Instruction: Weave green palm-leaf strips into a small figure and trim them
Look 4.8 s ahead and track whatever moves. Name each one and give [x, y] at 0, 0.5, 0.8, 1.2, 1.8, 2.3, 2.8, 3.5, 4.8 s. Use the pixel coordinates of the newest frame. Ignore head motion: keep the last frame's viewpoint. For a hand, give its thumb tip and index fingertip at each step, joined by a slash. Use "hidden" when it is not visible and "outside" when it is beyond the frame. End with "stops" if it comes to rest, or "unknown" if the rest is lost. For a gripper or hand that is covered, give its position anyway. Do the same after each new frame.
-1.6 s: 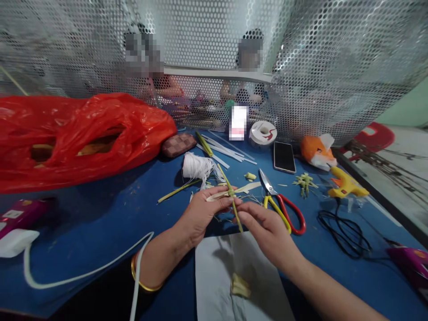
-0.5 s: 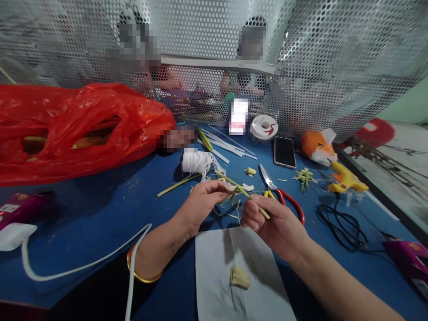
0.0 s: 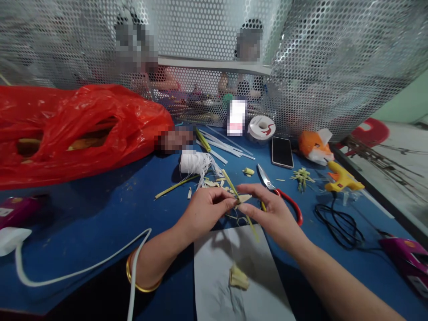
left hand: [238, 200]/[236, 206] [238, 199]/[230, 213] [238, 197]/[228, 211] [244, 206]/[235, 213] [239, 192]/[229, 206] [242, 199]/[232, 213] [241, 199]/[230, 213] [241, 197]/[229, 213] [243, 210]/[239, 210]
right hand: [238, 204]/[239, 193] [235, 210]/[244, 207] [238, 206]/[242, 203] [237, 207]/[241, 204] [246, 194]/[250, 181] [237, 208]/[235, 211] [237, 210]/[245, 218] [238, 211]/[248, 225] [240, 206]/[247, 226]

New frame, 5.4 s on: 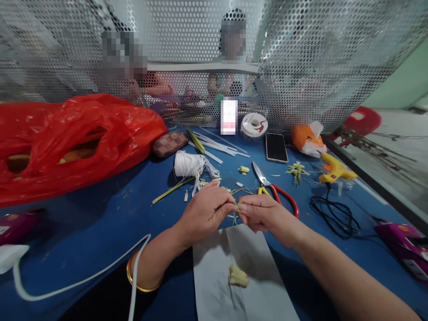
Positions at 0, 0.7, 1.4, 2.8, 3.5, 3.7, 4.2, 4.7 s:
woven palm-leaf figure: [237, 207] [230, 192] [238, 204] [236, 196] [234, 197] [234, 200] [234, 199] [236, 203]
left hand: [238, 205]/[234, 214] [230, 191]/[227, 191] [238, 198]/[239, 219] [241, 201]/[241, 209] [236, 196]/[231, 208] [239, 198]/[232, 210] [237, 197]/[234, 207] [239, 199]/[233, 214]
right hand: [236, 204]/[246, 223] [252, 177]/[241, 188] [235, 201]/[233, 207] [247, 184]/[241, 190] [239, 199]/[236, 205] [244, 197]/[241, 207] [247, 194]/[240, 194] [241, 207]/[236, 212]

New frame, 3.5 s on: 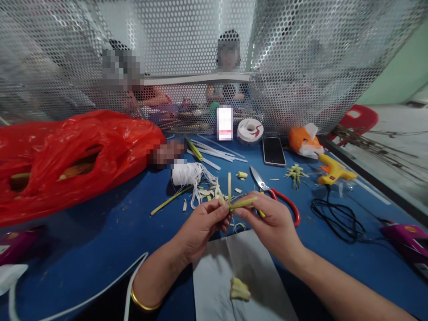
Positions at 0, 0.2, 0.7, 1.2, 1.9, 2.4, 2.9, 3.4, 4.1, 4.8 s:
left hand: [232, 205]/[229, 217] [235, 207]/[230, 219] [233, 206]/[232, 216] [235, 208]/[232, 223] [235, 205]/[235, 220] [232, 204]/[226, 222] [240, 210]/[236, 224] [239, 210]/[234, 228] [237, 207]/[233, 228] [237, 209]/[237, 220]
right hand: [236, 208]/[233, 214] [241, 205]/[239, 216] [243, 202]/[236, 202] [238, 217]/[232, 221] [239, 203]/[242, 208] [229, 213]/[231, 207] [234, 206]/[238, 207] [233, 206]/[238, 207] [236, 202]/[241, 203] [230, 207]/[235, 212]

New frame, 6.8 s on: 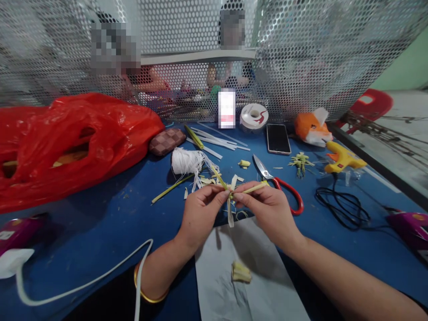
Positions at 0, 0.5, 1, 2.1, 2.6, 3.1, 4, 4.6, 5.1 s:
woven palm-leaf figure: [231, 192] [228, 197] [237, 206] [232, 195] [227, 188] [235, 196] [231, 198] [234, 201] [240, 194]
left hand: [231, 194]/[229, 194] [228, 190]/[225, 199] [243, 198]/[242, 204] [234, 194]/[232, 192] [229, 188]/[222, 183] [233, 190]/[235, 191] [235, 191]/[230, 206] [243, 201]/[239, 208] [246, 210]/[242, 204]
right hand: [234, 194]/[235, 195] [233, 196]/[235, 203] [238, 187]/[240, 195] [230, 207]/[238, 228] [234, 191]/[230, 216] [242, 183]/[243, 192] [232, 200]/[232, 204] [231, 194]/[235, 199] [241, 182]/[247, 193]

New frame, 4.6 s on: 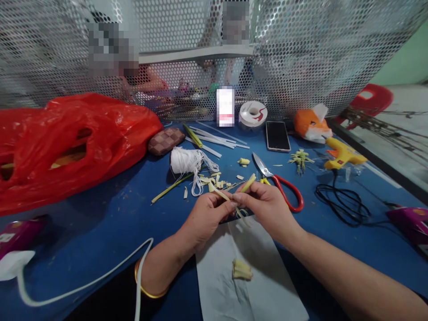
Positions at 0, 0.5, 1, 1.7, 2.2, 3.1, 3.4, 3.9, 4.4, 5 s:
woven palm-leaf figure: [233, 200] [238, 192] [237, 190] [226, 205] [228, 202] [227, 201] [240, 181] [238, 192] [237, 192] [241, 187]
left hand: [243, 199]/[239, 206] [246, 208]/[242, 202] [238, 194]/[238, 200] [227, 186]/[223, 193] [218, 179]/[223, 188] [237, 199]/[235, 206] [227, 188]/[224, 187] [177, 163]/[178, 160] [170, 191]/[170, 195] unknown
right hand: [231, 192]/[235, 198] [240, 180]/[246, 192] [242, 178]/[248, 189] [232, 192]/[237, 200] [234, 189]/[240, 198] [230, 191]/[235, 199] [246, 173]/[248, 180] [239, 178]/[247, 190] [238, 179]/[243, 184] [256, 170]/[263, 153]

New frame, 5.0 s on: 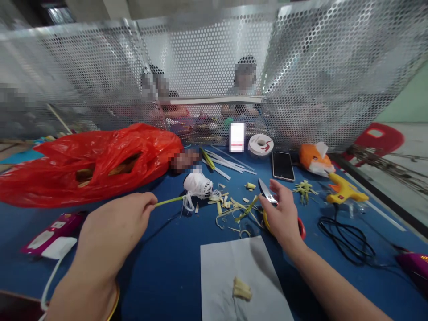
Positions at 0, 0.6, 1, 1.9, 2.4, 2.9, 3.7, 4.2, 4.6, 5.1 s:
long green palm-leaf strip: [187, 199] [179, 198] [174, 198] [179, 183] [247, 200] [236, 200] [229, 194] [250, 198] [254, 191] [254, 193]
spool of white string: [198, 185] [198, 181] [195, 180] [192, 176] [199, 177] stops
right hand: [261, 194]/[268, 181] [209, 203]/[202, 193] [194, 189]/[192, 192] [200, 187]/[200, 167] [238, 205]/[241, 213] [237, 212]/[238, 213] [238, 214]/[233, 215] [242, 202]/[247, 211] [236, 207]/[244, 212] [235, 211]/[238, 210]

